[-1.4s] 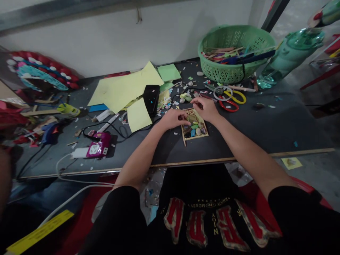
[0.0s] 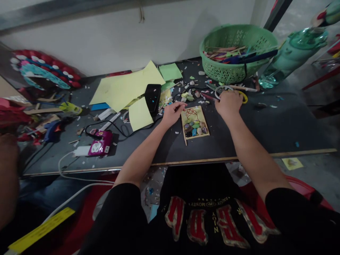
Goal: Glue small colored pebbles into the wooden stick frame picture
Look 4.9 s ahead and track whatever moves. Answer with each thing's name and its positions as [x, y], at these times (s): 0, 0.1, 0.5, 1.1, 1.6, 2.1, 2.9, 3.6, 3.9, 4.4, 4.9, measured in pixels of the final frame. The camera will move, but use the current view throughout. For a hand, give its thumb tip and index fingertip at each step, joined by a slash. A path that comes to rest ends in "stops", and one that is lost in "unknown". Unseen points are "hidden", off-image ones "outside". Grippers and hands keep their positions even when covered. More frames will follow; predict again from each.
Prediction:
white tape roll: [223, 92] [220, 93] [190, 95] [190, 106] [189, 107] [190, 107] hidden hidden hidden hidden hidden
left hand: [184, 106]/[186, 107] [184, 106]/[186, 107] [184, 107]/[184, 94] [185, 108]/[186, 97] [184, 107]/[184, 94] [183, 107]/[189, 99] [187, 108]/[187, 103] [186, 108]/[187, 110] [186, 108]/[188, 109] [187, 107]/[187, 106] [188, 102]/[188, 105]
right hand: [219, 98]/[220, 97] [220, 98]/[219, 98] [195, 104]/[193, 102] [190, 111]/[187, 107] [189, 112]/[186, 109] [190, 110]/[187, 107] [191, 107]/[190, 110] [191, 109]/[190, 112] [191, 108]/[190, 112] [189, 104]/[191, 110] [190, 101]/[192, 107]

